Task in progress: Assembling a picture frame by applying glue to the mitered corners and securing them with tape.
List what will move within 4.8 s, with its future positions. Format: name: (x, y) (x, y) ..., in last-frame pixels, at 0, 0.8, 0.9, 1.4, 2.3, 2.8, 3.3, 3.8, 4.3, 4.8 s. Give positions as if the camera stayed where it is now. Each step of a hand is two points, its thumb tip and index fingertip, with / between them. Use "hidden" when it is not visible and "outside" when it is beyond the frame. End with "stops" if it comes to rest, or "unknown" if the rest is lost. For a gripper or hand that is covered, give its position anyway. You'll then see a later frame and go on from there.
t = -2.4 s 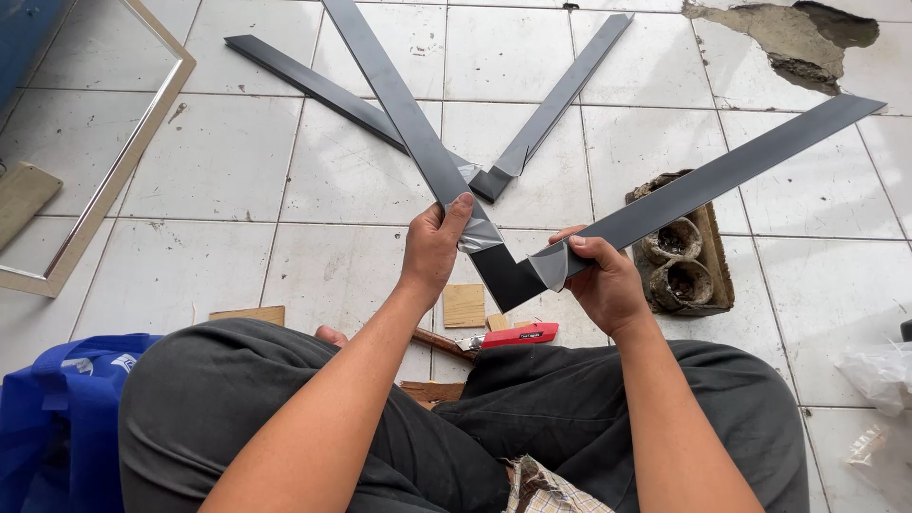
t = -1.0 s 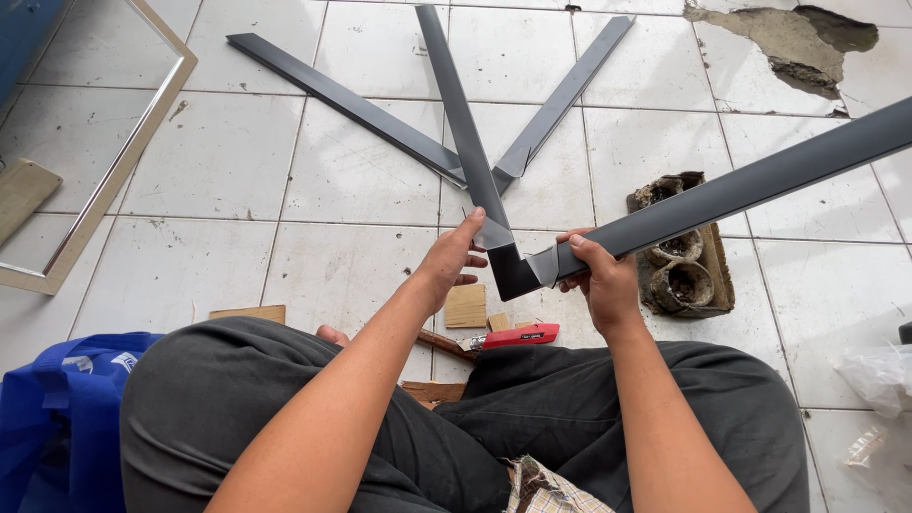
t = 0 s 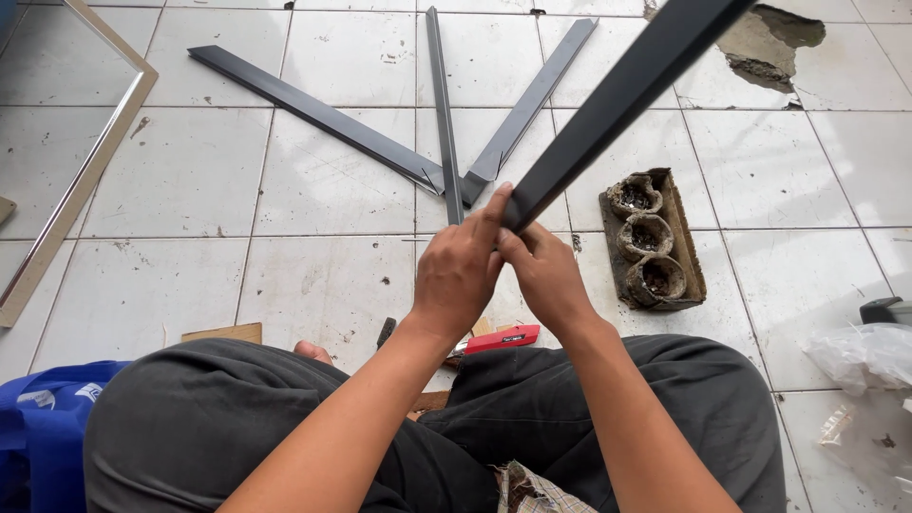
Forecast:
dark gray L-shaped frame half: (502, 228) (457, 235) (457, 236) (451, 244) stops
small white glue bottle: hidden (560, 271) (560, 256) (499, 248) (485, 252) (487, 250) (486, 251) (490, 257) (492, 260) (511, 250)
left hand: (497, 243)/(503, 183) (394, 213)/(337, 176) (385, 222)/(324, 199) (383, 235)/(342, 244) stops
right hand: (495, 233)/(493, 250) (555, 278)/(561, 260) (554, 262)/(556, 255) (487, 257)/(492, 253) (470, 259)/(476, 254) (470, 256)/(477, 254) (470, 258)/(477, 255) (475, 265)/(481, 262) (480, 269)/(487, 267) (494, 250)/(499, 257)

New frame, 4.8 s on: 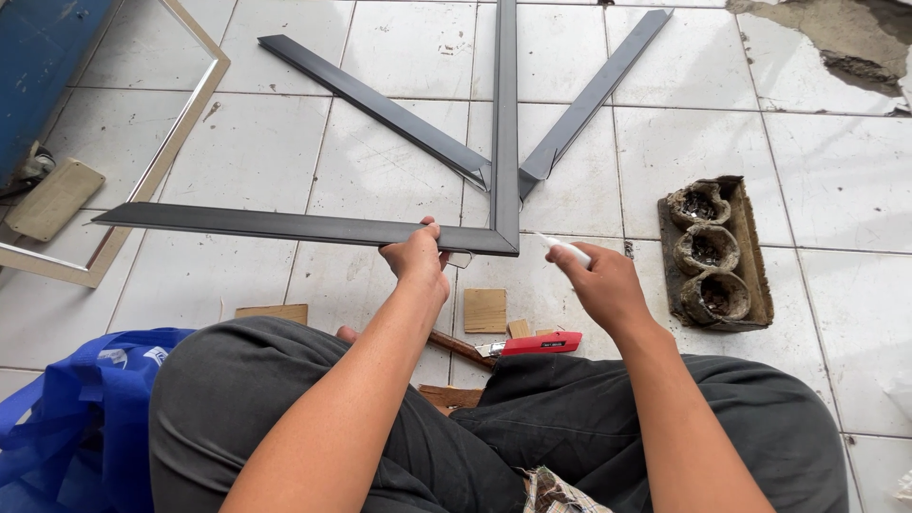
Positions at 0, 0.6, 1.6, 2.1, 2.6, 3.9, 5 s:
dark gray L-shaped frame half: (503, 241) (512, 243) (529, 261) (535, 258) (521, 255) (554, 271) (586, 253)
small white glue bottle: (569, 252) (613, 273) stops
left hand: (437, 227)/(398, 235) (441, 233)/(405, 242) (462, 247)/(422, 253) (462, 242)/(421, 241) (453, 223)/(418, 215) (487, 184)/(488, 176) (496, 199)/(496, 188)
right hand: (551, 251)/(554, 258) (608, 289)/(608, 268) (521, 251)/(535, 253) (542, 239)/(545, 255) (611, 240)/(563, 265) (621, 228)/(588, 228) (519, 270)/(533, 232)

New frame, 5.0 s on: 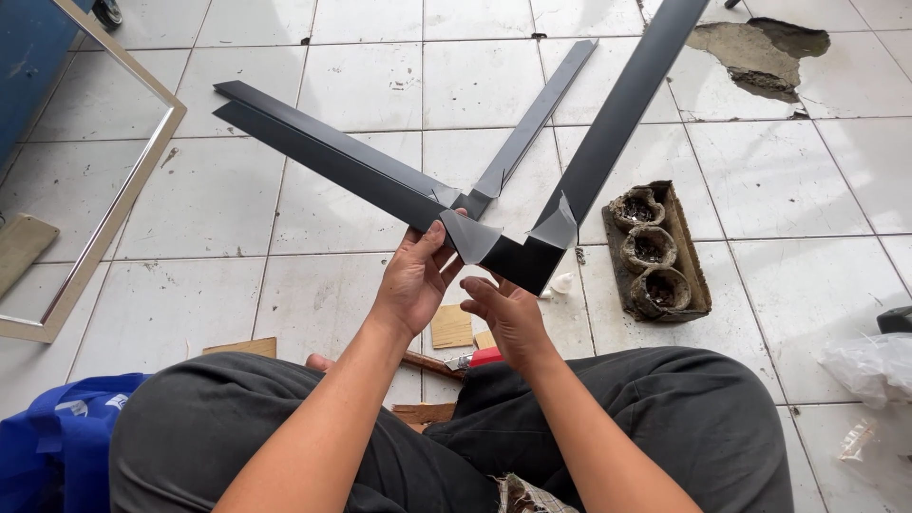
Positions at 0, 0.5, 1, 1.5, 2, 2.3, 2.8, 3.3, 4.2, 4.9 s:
dark gray L-shaped frame half: (527, 265) (585, 246) (618, 246) (611, 259) (605, 253) (584, 242) (551, 241) (525, 220) (583, 53) (581, 37)
dark gray L-shaped frame half: (472, 204) (472, 204) (472, 204) (472, 207) (345, 194) (276, 192) (276, 192) (276, 192) (276, 192) (237, 161)
left hand: (439, 222)/(440, 212) (503, 255)/(505, 227) (507, 230)/(512, 206) (507, 187)/(493, 180) (385, 201)/(391, 190) (408, 251)/(382, 204) (232, 202)/(230, 187) (372, 262)/(353, 224) (449, 267)/(458, 228) (415, 267)/(402, 221)
right hand: (468, 286)/(481, 249) (549, 225)/(548, 218) (592, 196)/(600, 208) (586, 223)/(579, 216) (575, 230)/(559, 212) (556, 225)/(561, 239) (535, 240)/(531, 247) (513, 245)/(482, 238) (504, 245)/(501, 256) (488, 240)/(513, 223)

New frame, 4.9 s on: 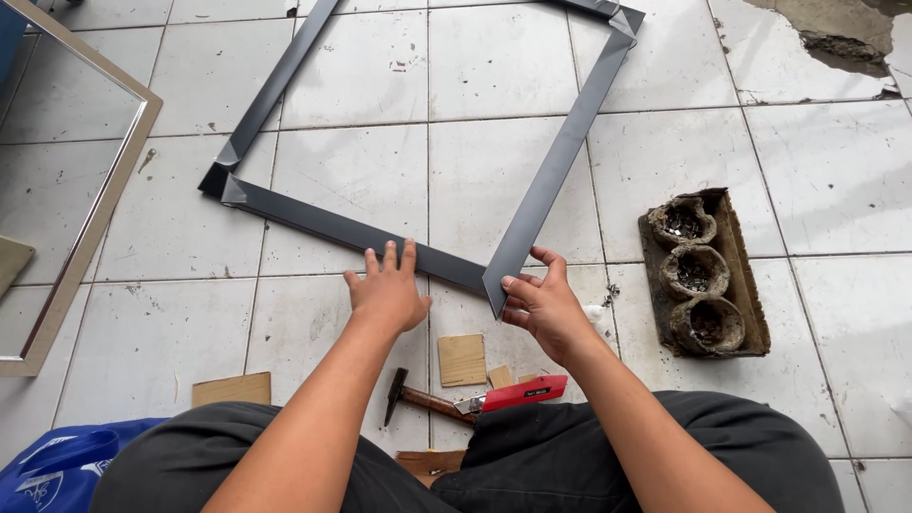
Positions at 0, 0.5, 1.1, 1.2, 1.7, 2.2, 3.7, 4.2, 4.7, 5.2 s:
dark gray L-shaped frame half: (624, 23) (595, 12) (605, 15) (588, 53) stops
dark gray L-shaped frame half: (217, 181) (181, 189) (175, 206) stops
small square plywood piece: (462, 359) (462, 359) (463, 366) (464, 366) (486, 352) (476, 364) (483, 358) (476, 355) (439, 376) (425, 392)
left hand: (422, 298)/(406, 244) (432, 315)/(455, 277) (446, 384)/(445, 350) (450, 375)/(446, 364) (435, 347)/(431, 314) (469, 385)/(464, 375) (449, 341)/(452, 342) (450, 337)/(448, 342) (418, 370)/(421, 345) (438, 339)/(439, 333)
right hand: (505, 282)/(534, 253) (514, 285)/(539, 251) (496, 310)/(503, 283) (498, 315)/(501, 296) (510, 344)/(499, 350) (488, 377)/(498, 362) (510, 356)/(510, 342) (511, 355)/(506, 342) (505, 365)/(509, 354) (520, 335)/(521, 332)

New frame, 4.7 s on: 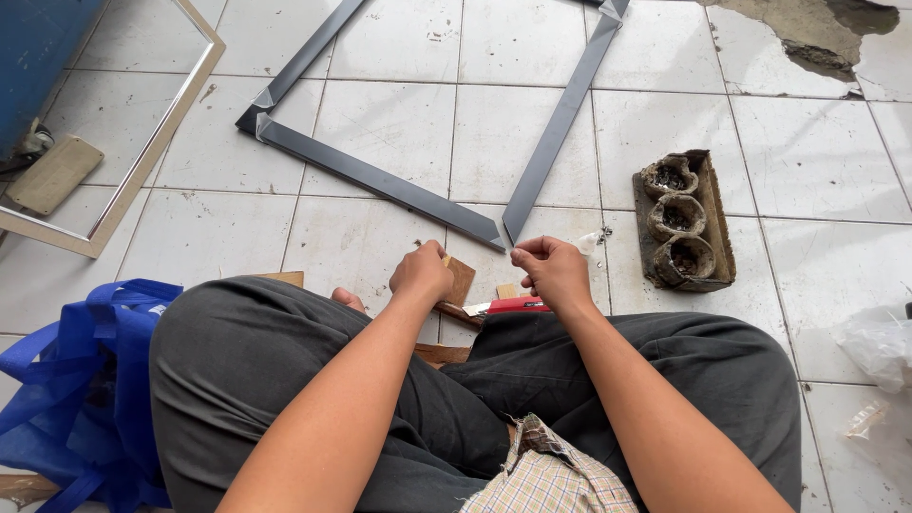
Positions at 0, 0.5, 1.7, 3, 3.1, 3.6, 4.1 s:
left hand: (439, 276)/(442, 260) (461, 240)/(462, 236) (483, 242)/(481, 218) (459, 207)/(451, 205) (461, 207)/(453, 204) (459, 208)/(453, 205) (456, 196)/(448, 185)
right hand: (516, 256)/(519, 253) (529, 244)/(529, 246) (494, 228)/(508, 225) (518, 245)/(518, 237) (508, 249)/(513, 238) (515, 243)/(512, 235) (522, 239)/(521, 228)

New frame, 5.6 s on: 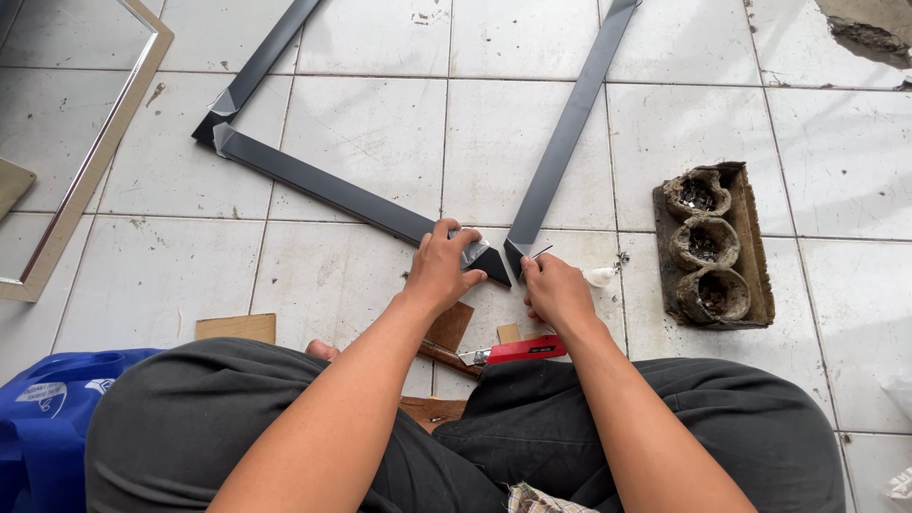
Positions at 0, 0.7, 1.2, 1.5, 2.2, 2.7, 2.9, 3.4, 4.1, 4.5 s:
dark gray L-shaped frame half: (209, 131) (218, 111) (220, 111) (217, 117) (219, 118) (220, 114) (220, 115) (218, 113) (217, 113) (218, 120)
left hand: (480, 276)/(476, 240) (482, 262)/(481, 227) (485, 259)/(482, 225) (494, 267)/(490, 232) (496, 264)/(491, 238) (496, 263)/(491, 232) (497, 265)/(491, 234) (497, 262)/(491, 231) (497, 264)/(499, 230) (501, 265)/(497, 221)
right hand: (531, 263)/(529, 278) (525, 255)/(521, 272) (526, 251)/(520, 274) (524, 253)/(524, 280) (526, 250)/(525, 279) (524, 250)/(523, 278) (524, 250)/(523, 279) (526, 288)/(528, 281) (529, 250)/(526, 277) (526, 256)/(530, 280)

